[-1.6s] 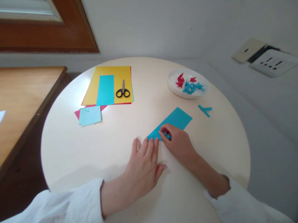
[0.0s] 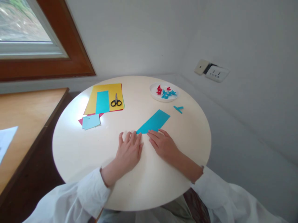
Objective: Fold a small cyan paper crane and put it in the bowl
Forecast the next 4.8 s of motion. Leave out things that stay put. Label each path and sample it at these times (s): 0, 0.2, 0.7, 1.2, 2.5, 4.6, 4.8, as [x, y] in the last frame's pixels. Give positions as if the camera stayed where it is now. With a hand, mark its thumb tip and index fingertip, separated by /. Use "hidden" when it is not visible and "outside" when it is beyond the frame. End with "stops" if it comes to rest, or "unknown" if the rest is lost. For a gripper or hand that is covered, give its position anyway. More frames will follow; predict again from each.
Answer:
cyan paper strip with creases: [154, 123] [154, 123] [155, 123] [154, 122] [160, 131] [155, 144] [145, 130]
left hand: [141, 143]/[141, 134] [137, 143]/[138, 135] [143, 146]/[142, 132] [149, 145]/[147, 134] [148, 138]/[147, 130] [135, 147]/[144, 142] [136, 146]/[145, 141]
right hand: [150, 139]/[146, 134] [150, 139]/[146, 134] [151, 139]/[146, 134] [159, 136]/[154, 133] [153, 141]/[153, 133] [154, 135]/[151, 138] [150, 129]/[154, 134]

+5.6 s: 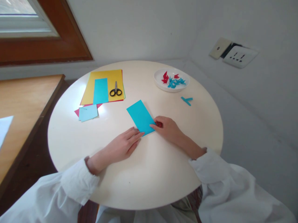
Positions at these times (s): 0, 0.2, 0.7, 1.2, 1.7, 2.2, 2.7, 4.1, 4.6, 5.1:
cyan paper strip with creases: [142, 118] [142, 118] [142, 118] [142, 117] [143, 118] [143, 116] [145, 115] [147, 114] [149, 113] [151, 113]
left hand: [138, 142]/[147, 134] [138, 143]/[147, 134] [139, 144]/[146, 135] [138, 145]/[146, 135] [139, 144]/[148, 136] [138, 144]/[146, 134] [139, 144]/[147, 132] [137, 141]/[144, 130] [139, 139]/[145, 125] [137, 139]/[147, 128]

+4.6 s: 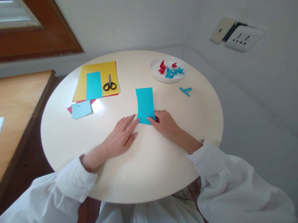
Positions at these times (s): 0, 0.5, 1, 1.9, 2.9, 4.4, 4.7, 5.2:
left hand: [136, 134]/[141, 120] [134, 134]/[143, 123] [134, 135]/[143, 124] [134, 134]/[143, 123] [135, 134]/[144, 124] stops
right hand: [147, 118]/[151, 122] [149, 118]/[155, 123] [149, 120]/[155, 122] [149, 119]/[154, 123] [162, 119]/[156, 117] [159, 126]/[151, 124] [157, 126]/[149, 124] [155, 127]/[148, 124]

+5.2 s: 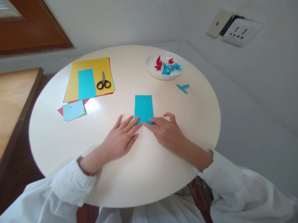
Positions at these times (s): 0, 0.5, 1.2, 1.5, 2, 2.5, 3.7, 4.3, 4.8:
cyan paper strip with creases: [144, 110] [144, 110] [143, 110] [144, 111] [144, 114] [144, 112] [131, 121] [133, 123] [134, 120]
left hand: [137, 136]/[144, 124] [136, 135]/[141, 126] [139, 135]/[144, 125] [131, 136]/[136, 126] [139, 129]/[142, 120] [139, 124]/[140, 125] [127, 100]/[127, 109] [125, 100]/[126, 105] [126, 100]/[124, 102]
right hand: [153, 126]/[145, 124] [162, 127]/[152, 126] [161, 131]/[149, 125] [161, 130]/[149, 125] [157, 130]/[152, 121] [151, 124]/[150, 120] [133, 103]/[131, 98] [134, 106]/[131, 96] [134, 106]/[133, 96]

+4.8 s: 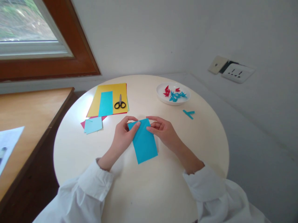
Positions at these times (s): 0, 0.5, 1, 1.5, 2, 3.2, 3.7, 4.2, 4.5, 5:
cyan paper strip with creases: [144, 141] [147, 138] [147, 142] [148, 142] [147, 141] [152, 147] [150, 146] [144, 151] [142, 145] [147, 151]
left hand: [140, 122]/[138, 123] [147, 129]/[147, 134] [149, 130]/[147, 138] [151, 132]/[147, 139] [150, 132]/[146, 139] [137, 133]/[135, 137] [144, 127]/[141, 135] [143, 131]/[142, 136] [138, 126]/[135, 132] [142, 131]/[142, 135]
right hand: [146, 129]/[145, 119] [149, 124]/[149, 116] [151, 122]/[149, 118] [151, 121]/[150, 117] [152, 120]/[149, 117] [151, 125]/[154, 131] [150, 125]/[152, 130] [147, 132]/[148, 135] [155, 125]/[155, 128] [147, 129]/[150, 136]

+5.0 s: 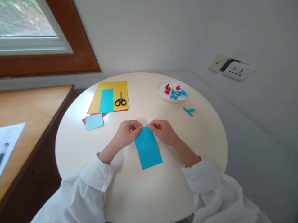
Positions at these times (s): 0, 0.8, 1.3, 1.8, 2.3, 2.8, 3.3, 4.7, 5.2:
cyan paper strip with creases: [148, 147] [152, 142] [151, 141] [149, 149] [141, 136] [135, 141] [145, 134] [147, 131] [147, 130]
left hand: [142, 127]/[143, 132] [139, 129]/[136, 132] [144, 124]/[142, 129] [145, 130]/[143, 137] [135, 119]/[128, 126] [135, 115]/[140, 126] [139, 131]/[140, 122] [141, 135]/[147, 132] [148, 141]/[147, 128]
right hand: [148, 126]/[151, 132] [153, 122]/[154, 127] [153, 120]/[154, 126] [148, 130]/[147, 132] [163, 117]/[161, 117] [146, 127]/[143, 128] [157, 120]/[157, 121] [159, 118]/[160, 122] [158, 119]/[161, 123]

